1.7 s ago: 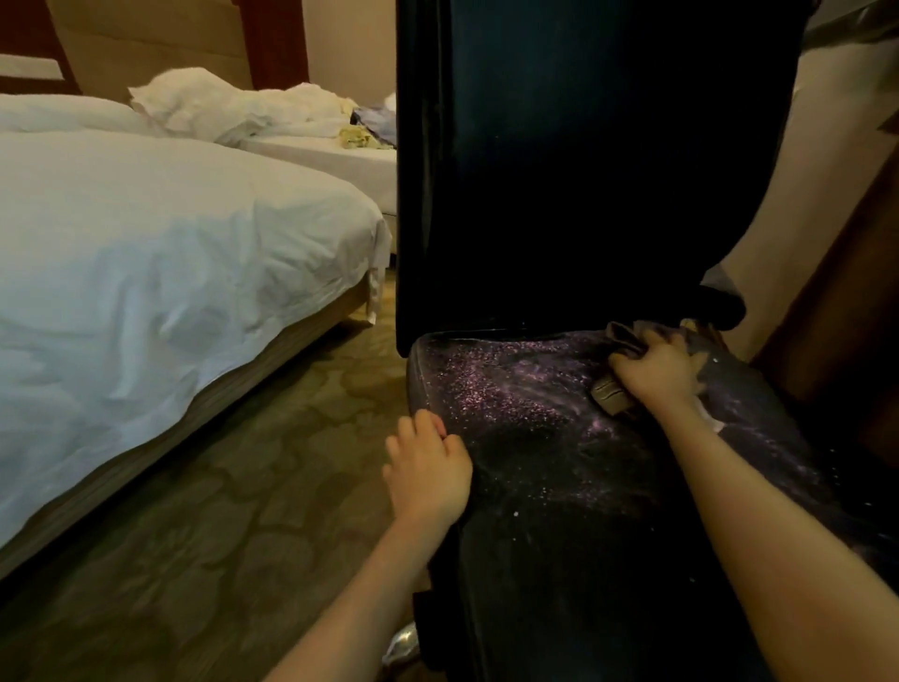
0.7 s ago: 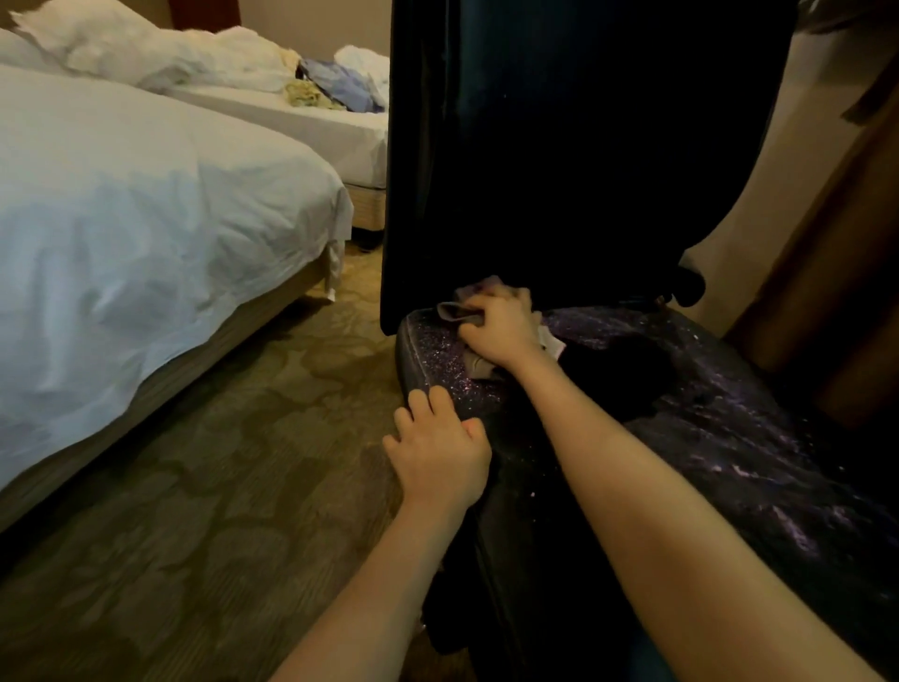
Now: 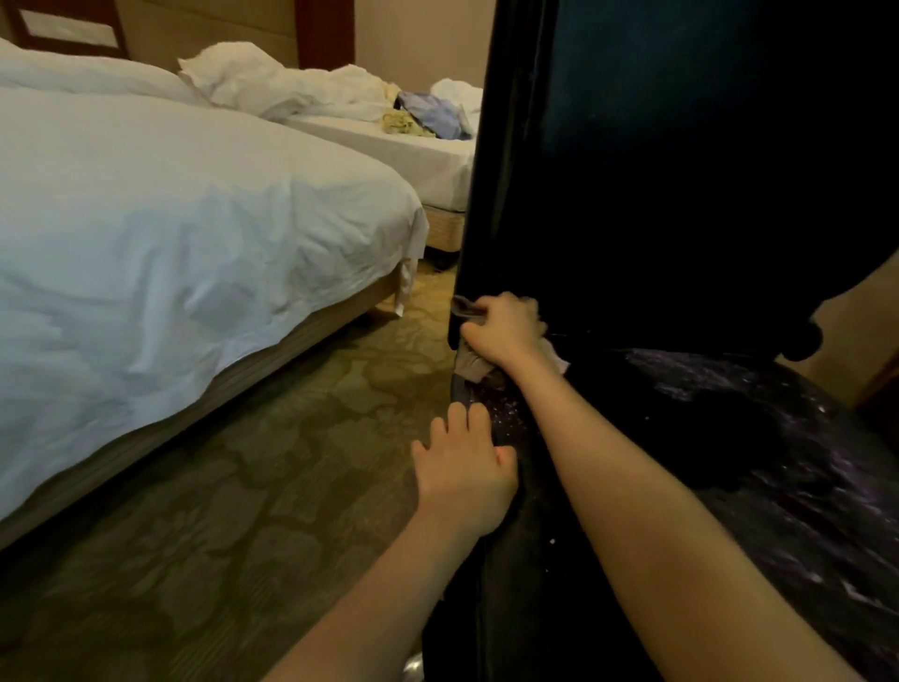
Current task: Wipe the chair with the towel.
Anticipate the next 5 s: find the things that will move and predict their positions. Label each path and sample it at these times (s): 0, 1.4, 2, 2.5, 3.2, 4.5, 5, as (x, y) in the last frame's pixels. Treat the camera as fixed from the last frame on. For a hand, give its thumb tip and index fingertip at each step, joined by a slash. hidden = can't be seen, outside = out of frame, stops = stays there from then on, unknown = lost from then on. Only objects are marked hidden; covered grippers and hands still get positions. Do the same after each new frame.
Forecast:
purple-grey striped towel: (489, 337) (485, 351) (497, 347) (492, 348) (492, 409) (477, 400) (474, 334)
black office chair: (653, 359) (664, 360) (655, 381) (638, 381) (655, 390) (642, 386) (627, 371)
left hand: (499, 436)/(480, 413) (496, 429)/(474, 408) (476, 426)/(461, 398) (464, 457)/(446, 440) (475, 460)/(465, 496) (519, 489)/(454, 489) (519, 483)/(445, 474)
right hand: (471, 320)/(475, 304) (458, 346)/(454, 342) (478, 333)/(478, 320) (471, 342)/(472, 321) (478, 426)/(466, 398) (448, 427)/(452, 369) (448, 348)/(456, 317)

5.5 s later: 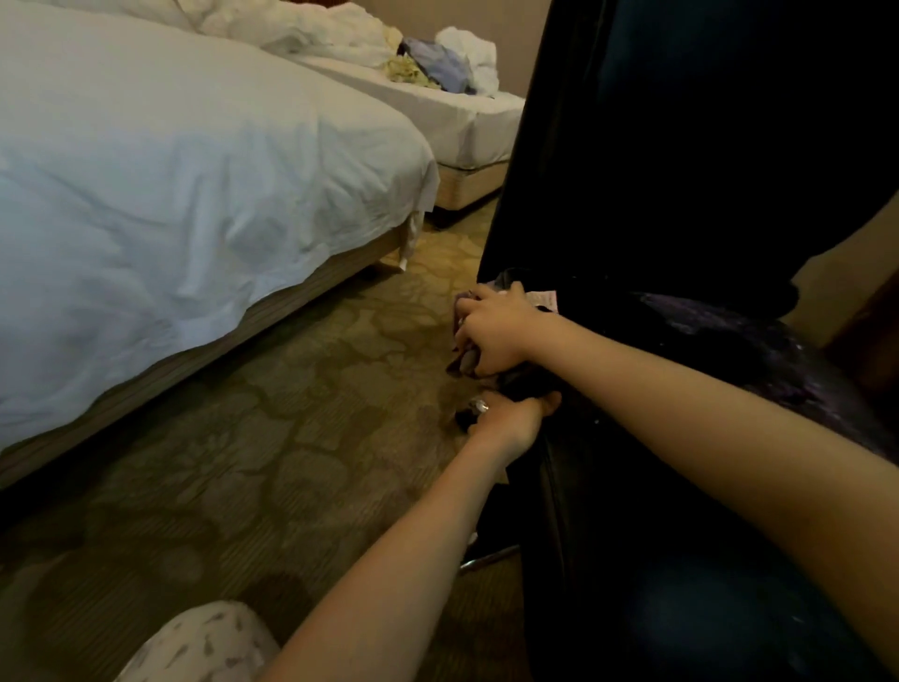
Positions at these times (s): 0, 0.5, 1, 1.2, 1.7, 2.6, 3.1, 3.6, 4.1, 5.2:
purple-grey striped towel: (489, 330) (520, 275) (528, 317) (527, 318) (556, 343) (597, 409) (594, 399) (594, 430) (538, 346) (574, 348)
black office chair: (667, 309) (662, 302) (671, 302) (663, 305) (653, 305) (654, 309) (682, 321) (702, 329) (694, 331) (733, 330)
left hand: (565, 389)/(491, 390) (543, 386)/(477, 384) (553, 386)/(485, 394) (563, 393)/(502, 401) (545, 398)/(482, 399) (525, 384)/(467, 393) (527, 397)/(498, 385) (528, 402)/(497, 396) (522, 429)/(467, 405) (569, 440)/(540, 378)
right hand: (468, 357)/(459, 332) (498, 284)/(503, 257) (512, 326)/(521, 291) (512, 325)/(523, 291) (534, 351)/(551, 308) (561, 412)/(585, 374) (559, 397)/(584, 363) (567, 438)/(574, 389) (516, 356)/(525, 315) (552, 363)/(561, 324)

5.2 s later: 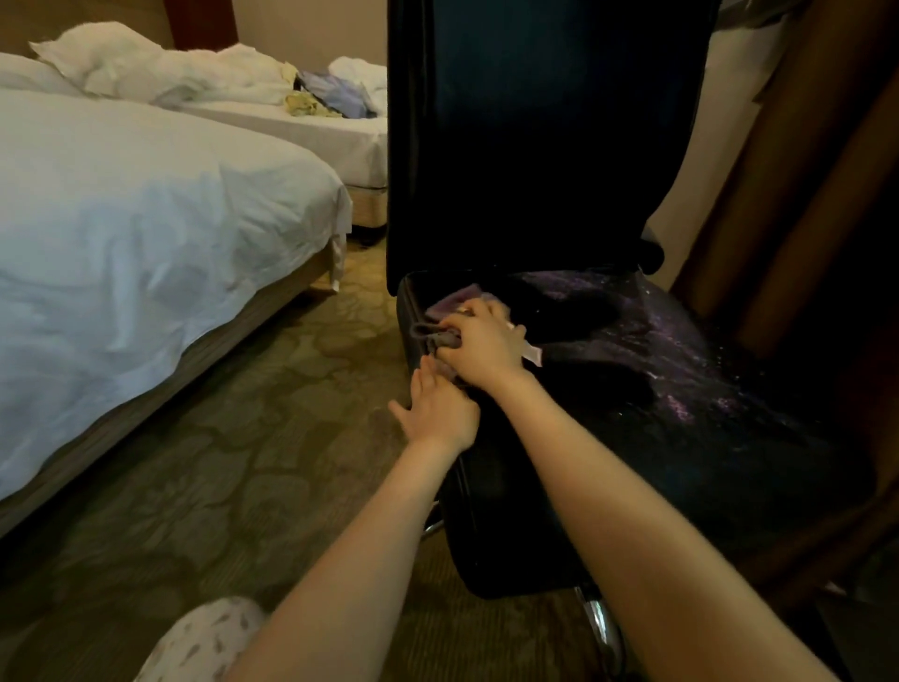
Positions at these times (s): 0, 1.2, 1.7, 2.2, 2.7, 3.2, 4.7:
purple-grey striped towel: (457, 325) (583, 313) (480, 315) (460, 365) (481, 376) (504, 428) (569, 445)
black office chair: (562, 288) (540, 281) (544, 289) (547, 293) (553, 310) (557, 309) (562, 323)
left hand: (463, 397)/(436, 354) (464, 382)/(435, 349) (441, 376)/(421, 350) (427, 391)/(404, 348) (455, 390)/(421, 334) (461, 394)/(446, 359) (503, 400)/(489, 361)
right hand: (441, 340)/(445, 308) (559, 312)/(571, 294) (461, 321)/(461, 294) (448, 385)/(436, 361) (466, 397)/(461, 362) (485, 457)/(478, 419) (536, 472)/(550, 427)

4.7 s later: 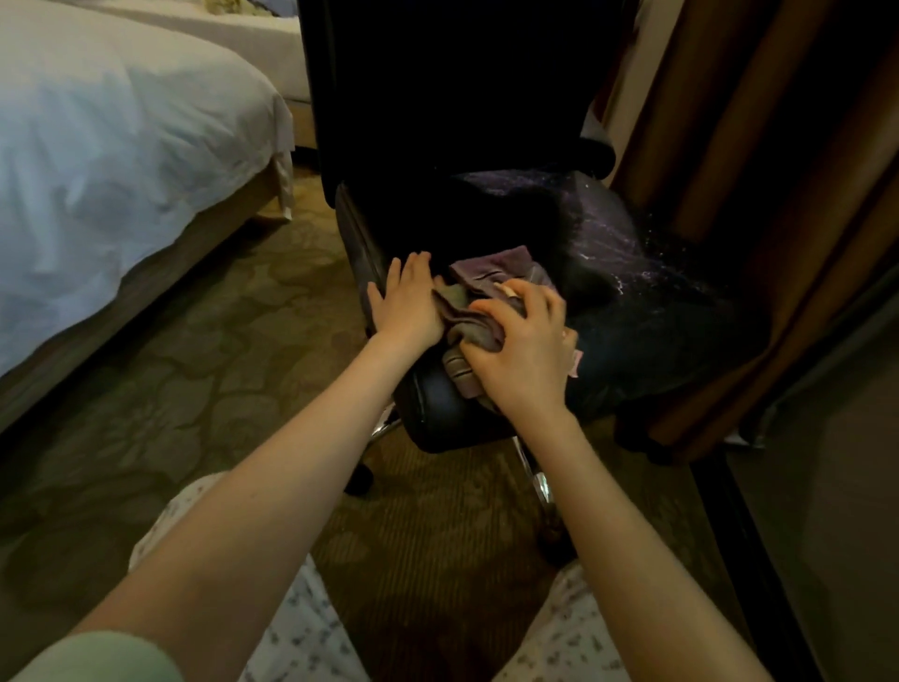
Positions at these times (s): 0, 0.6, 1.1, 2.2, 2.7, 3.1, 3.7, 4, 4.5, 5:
purple-grey striped towel: (494, 312) (518, 307) (462, 354) (547, 324) (457, 297) (456, 374) (535, 381) (606, 367) (640, 366) (463, 418)
left hand: (438, 284)/(424, 249) (413, 282)/(417, 249) (417, 285)/(411, 248) (441, 295)/(441, 268) (370, 257)/(401, 259) (423, 278)/(420, 262) (453, 299)/(466, 294) (458, 300)/(465, 298) (460, 301)/(470, 302) (448, 305)/(466, 301)
right hand: (465, 338)/(477, 299) (477, 311)/(492, 278) (459, 396)/(453, 387) (512, 335)/(528, 309) (413, 297)/(425, 261) (411, 425)/(422, 392) (505, 417)/(518, 391) (571, 380)/(592, 350) (604, 368)/(630, 347) (422, 469)/(431, 443)

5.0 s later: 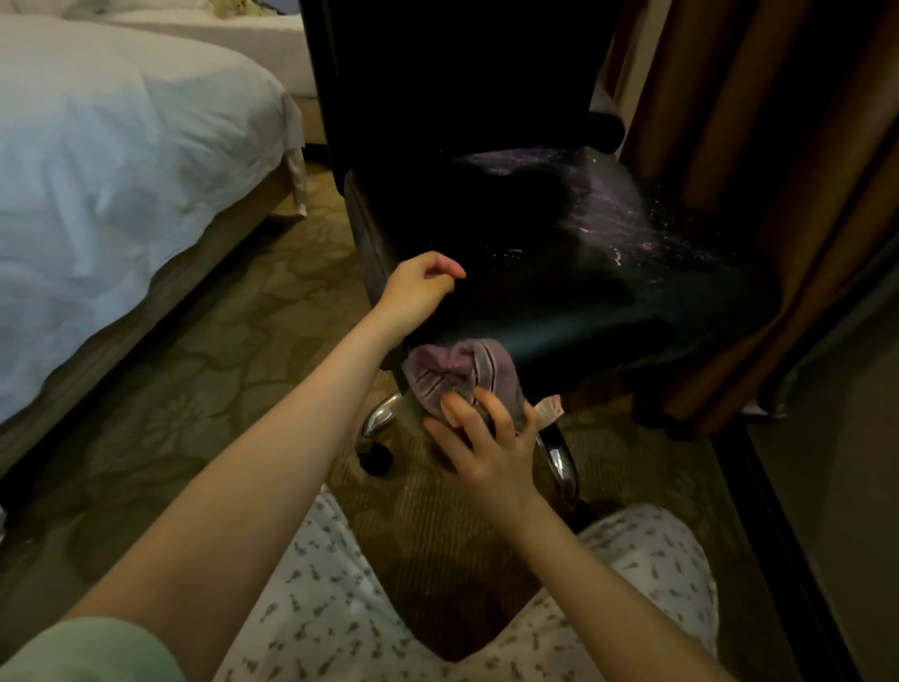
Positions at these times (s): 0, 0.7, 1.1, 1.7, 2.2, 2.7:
purple-grey striped towel: (464, 387) (617, 315) (533, 337) (694, 344) (720, 327) (492, 199)
black office chair: (499, 183) (498, 178) (503, 176) (505, 169) (502, 153) (494, 128)
left hand: (447, 281)/(463, 275) (454, 292)/(460, 285) (418, 281)/(420, 280) (424, 280)/(445, 265) (479, 296)/(497, 288) (401, 268)/(409, 250)
right hand: (427, 436)/(433, 411) (583, 334)/(601, 310) (493, 377)/(509, 350) (647, 346)/(682, 327) (676, 349)/(707, 324) (461, 213)/(477, 177)

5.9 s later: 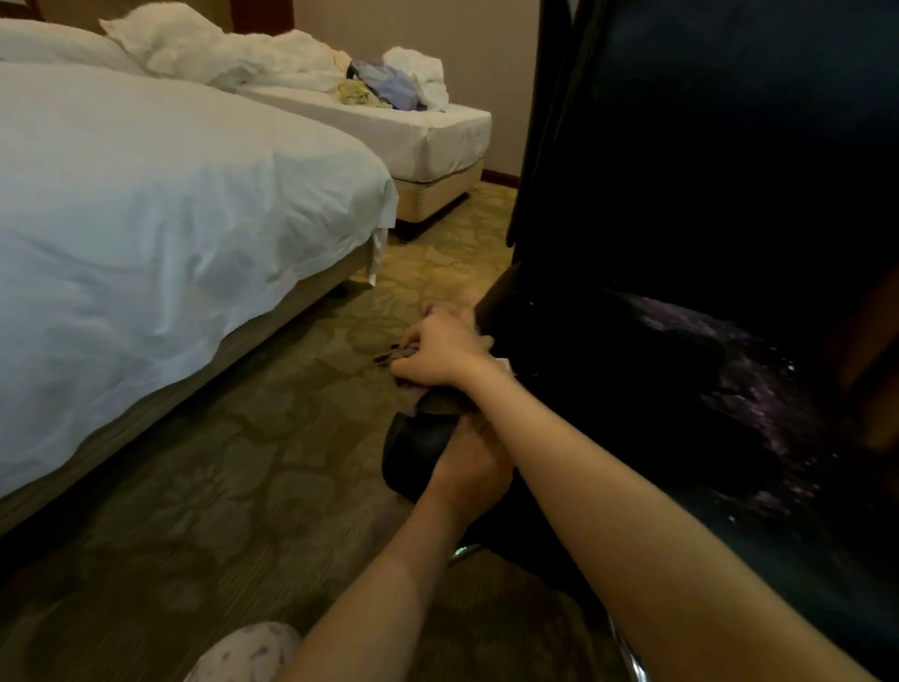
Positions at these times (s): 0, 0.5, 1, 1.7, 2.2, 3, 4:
purple-grey striped towel: (428, 354) (567, 362) (704, 390) (418, 417) (531, 405) (520, 347) (441, 426)
black office chair: (660, 316) (696, 324) (704, 325) (712, 344) (728, 350) (717, 318) (724, 331)
left hand: (487, 435)/(502, 399) (522, 450)/(524, 446) (518, 443)/(526, 443) (379, 425)/(386, 419) (482, 409)/(476, 359) (485, 389)/(479, 377) (412, 366)/(419, 372)
right hand: (385, 364)/(400, 364) (542, 359)/(546, 328) (678, 381)/(691, 354) (380, 450)/(379, 417) (503, 420)/(511, 378) (505, 347)/(510, 315) (410, 505)/(410, 460)

